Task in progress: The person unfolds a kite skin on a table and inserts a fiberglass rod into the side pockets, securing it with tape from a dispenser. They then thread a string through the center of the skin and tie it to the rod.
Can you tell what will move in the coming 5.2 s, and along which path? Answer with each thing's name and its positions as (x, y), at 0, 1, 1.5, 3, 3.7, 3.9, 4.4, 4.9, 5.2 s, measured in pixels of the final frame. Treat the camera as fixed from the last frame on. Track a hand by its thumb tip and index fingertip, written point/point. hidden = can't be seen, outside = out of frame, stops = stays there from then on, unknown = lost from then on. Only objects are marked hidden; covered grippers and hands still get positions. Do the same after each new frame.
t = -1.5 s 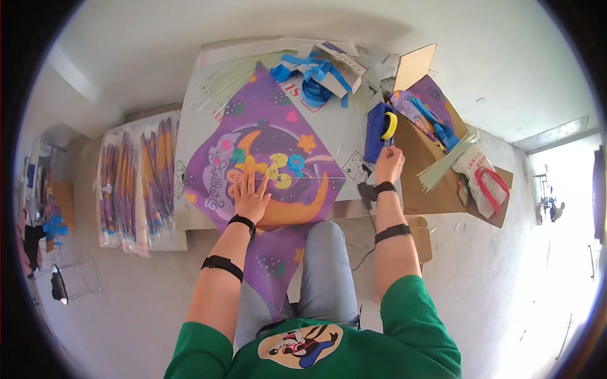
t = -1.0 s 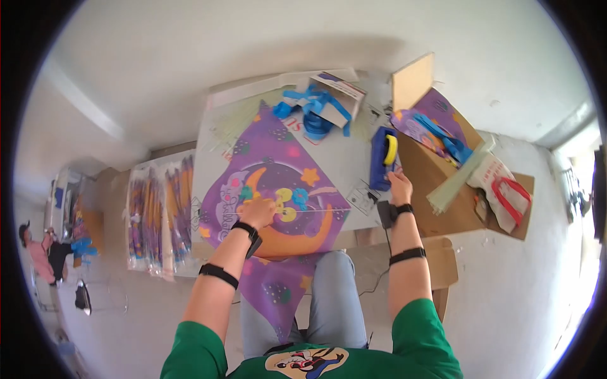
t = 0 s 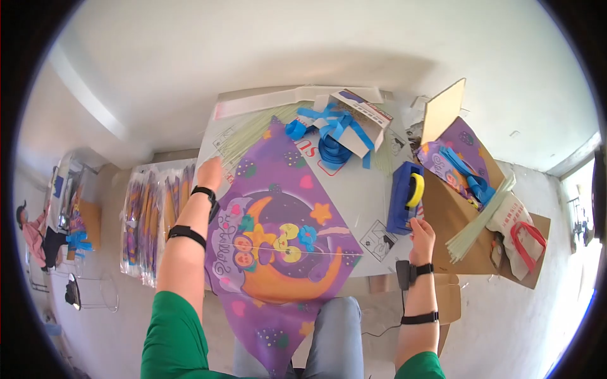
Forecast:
loose fiberglass rod: hidden (361, 315) (383, 330) (259, 205) hidden hidden hidden hidden hidden
clear tape strip: (415, 212) (404, 298) (384, 347) (393, 339) hidden hidden hidden hidden hidden
left hand: (219, 164)/(217, 168) (332, 366)/(332, 361) (359, 374)/(358, 370) (256, 284)/(256, 283) (218, 175)/(217, 171) (300, 190)/(298, 189) (408, 220)/(405, 226) (406, 225)/(404, 227) (407, 227)/(405, 229)
right hand: (414, 219)/(412, 220) (397, 323)/(392, 330) outside outside outside outside outside stops

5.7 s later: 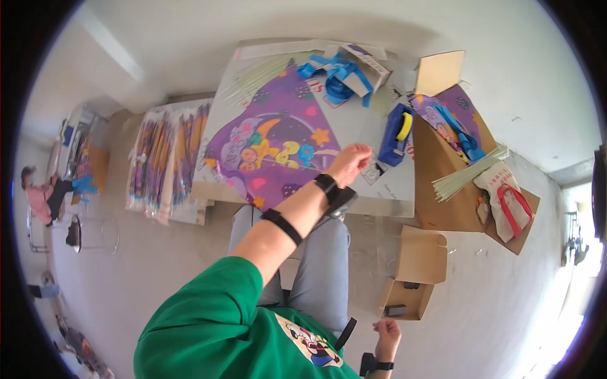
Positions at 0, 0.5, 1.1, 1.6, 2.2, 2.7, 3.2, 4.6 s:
clear tape strip: (381, 242) (295, 222) (227, 190) (201, 233) (265, 212) (271, 178) (278, 164) (279, 164)
left hand: (368, 151)/(366, 151) (212, 166)/(211, 161) (136, 178)/(136, 172) (118, 207)/(117, 202) (176, 175)/(176, 171) (198, 155)/(198, 152) (215, 145)/(216, 145) (219, 153)/(220, 154)
right hand: (381, 321)/(379, 323) (385, 272)/(383, 270) (321, 193)/(322, 195) (300, 237)/(300, 237) (371, 221)/(369, 216) (369, 187)/(368, 188) (366, 173)/(365, 175) (366, 169)/(365, 172)

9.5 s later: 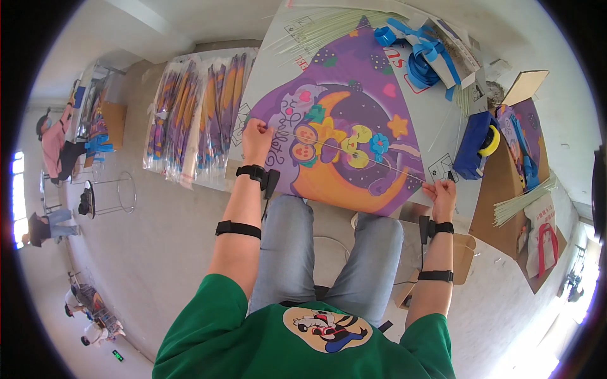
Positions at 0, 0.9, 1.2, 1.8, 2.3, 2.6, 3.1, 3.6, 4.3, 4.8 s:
clear tape strip: (347, 152) (364, 159) (366, 159) (375, 160) (372, 157) (378, 161) (369, 161) (361, 161) (346, 164) (359, 172)
left hand: (271, 129)/(263, 128) (306, 155)/(310, 133) (306, 156)/(310, 134) (307, 156)/(310, 133) (306, 156)/(307, 129) (322, 152)/(322, 124) (326, 155)/(323, 122) (321, 153)/(316, 116) (313, 151)/(310, 120) unknown
right hand: (438, 180)/(439, 183) (437, 179)/(440, 183) (442, 179)/(444, 183) (462, 178)/(464, 182) (463, 176)/(467, 181) (463, 179)/(466, 184) (449, 180)/(456, 185) (433, 185)/(439, 189) (377, 199)/(396, 197) (460, 203)/(464, 208)

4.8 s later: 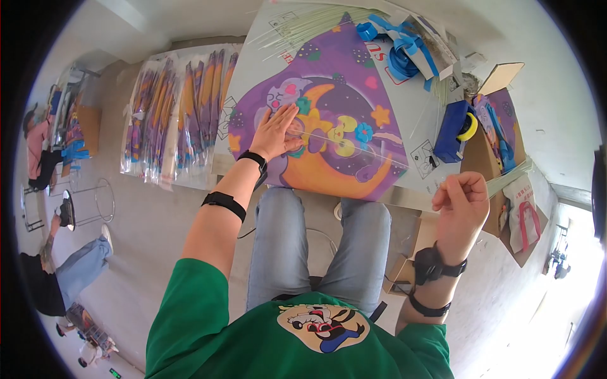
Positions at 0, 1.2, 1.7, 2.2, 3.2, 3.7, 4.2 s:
clear tape strip: (358, 154) (354, 148) (350, 149) (350, 149) (352, 148) (348, 149) (338, 146)
right hand: (453, 177)/(456, 181) (421, 169)/(424, 172) (419, 168)/(421, 171) (415, 169)/(421, 171) (410, 169)/(419, 172) stops

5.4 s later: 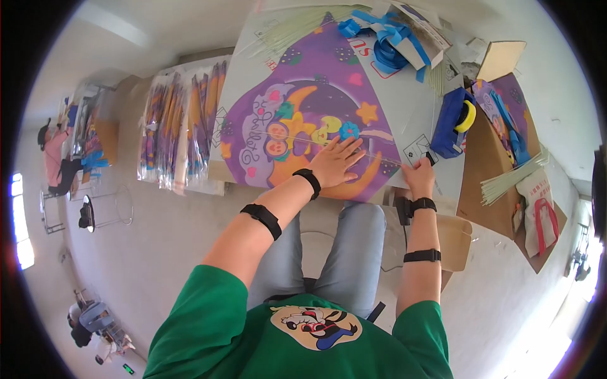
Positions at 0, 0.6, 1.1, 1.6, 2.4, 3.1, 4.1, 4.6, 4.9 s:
purple cartoon kite skin: (305, 131) (305, 131) (305, 131) (303, 136) (341, 101) (311, 115) (272, 115) (278, 114) (276, 111)
fiberglass kite spine rod: (321, 144) (321, 144) (321, 144) (329, 139) (318, 142) (309, 144) (284, 133) (287, 134) (282, 131)
left hand: (357, 175)/(365, 151) (356, 153)/(357, 130) unknown
right hand: (402, 167)/(415, 168) (402, 166)/(415, 168) (406, 167)/(414, 169) (411, 134)/(424, 133) (299, 249)/(296, 249) (318, 233)/(313, 226) (309, 235)/(305, 218) (325, 212)/(322, 199) (309, 202)/(303, 193)

